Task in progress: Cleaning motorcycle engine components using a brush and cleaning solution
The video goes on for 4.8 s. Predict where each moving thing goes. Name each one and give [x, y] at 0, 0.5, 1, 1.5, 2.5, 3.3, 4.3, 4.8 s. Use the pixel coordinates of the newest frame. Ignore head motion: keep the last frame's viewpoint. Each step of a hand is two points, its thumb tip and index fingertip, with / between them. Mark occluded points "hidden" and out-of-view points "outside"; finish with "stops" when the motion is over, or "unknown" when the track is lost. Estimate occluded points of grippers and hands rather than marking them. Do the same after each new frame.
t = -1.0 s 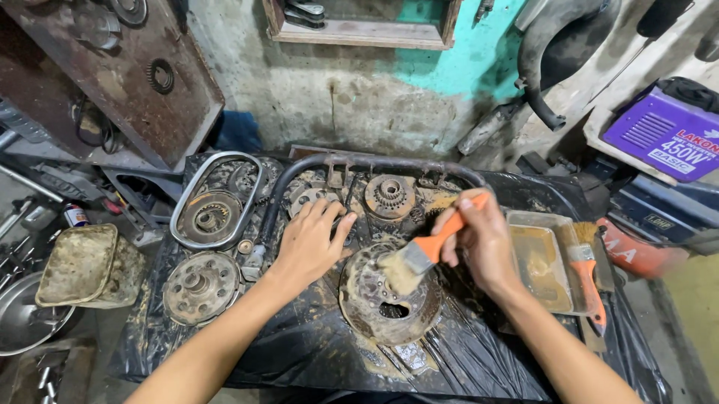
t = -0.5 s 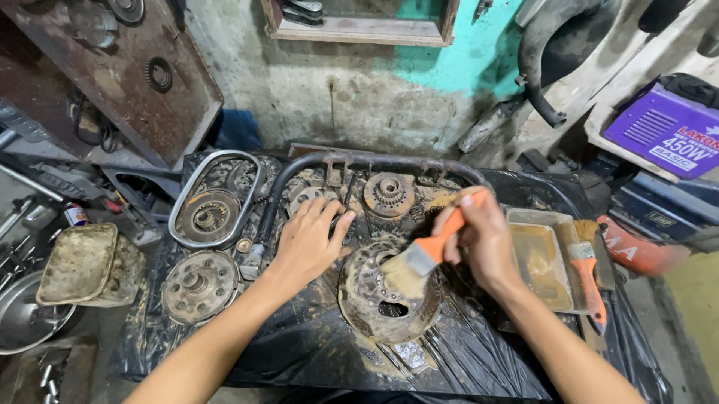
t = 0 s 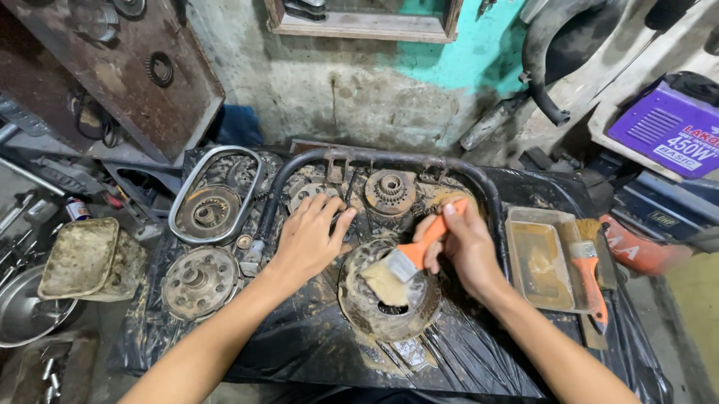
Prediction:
orange-handled paintbrush: [412, 256] [435, 254] [429, 263] [422, 270] [399, 297] [454, 265] [459, 233] [410, 228]
left hand: [351, 214]/[341, 214] [353, 228]/[341, 210] [342, 219]/[337, 210] [342, 221]/[334, 217] [346, 217]/[335, 219] [347, 220]/[336, 216] [348, 222]/[331, 238] [348, 222]/[330, 237]
right hand: [449, 206]/[440, 208] [461, 196]/[452, 200] [451, 204]/[441, 208] [444, 210]/[436, 215] [414, 246]/[403, 250] [453, 208]/[443, 212] [493, 181]/[487, 184] [447, 218]/[438, 220]

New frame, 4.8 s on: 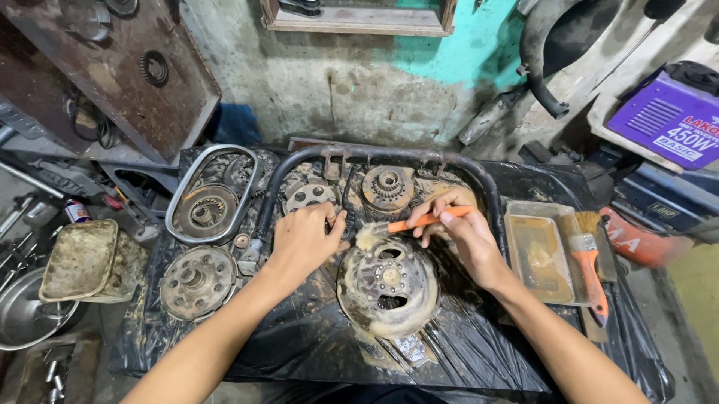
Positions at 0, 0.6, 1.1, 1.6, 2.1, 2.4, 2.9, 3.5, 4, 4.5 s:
orange-handled paintbrush: [407, 224] [464, 251] [458, 233] [444, 276] [422, 298] [453, 256] [442, 247] [450, 229] [447, 229] [473, 212]
right hand: [443, 213]/[435, 215] [478, 203]/[475, 203] [483, 191]/[482, 195] [444, 222]/[438, 226] [416, 240]/[410, 249] [470, 195]/[466, 202] [465, 187]/[460, 190] [487, 174]/[478, 179] [478, 176]/[473, 180] [512, 176]/[505, 175]

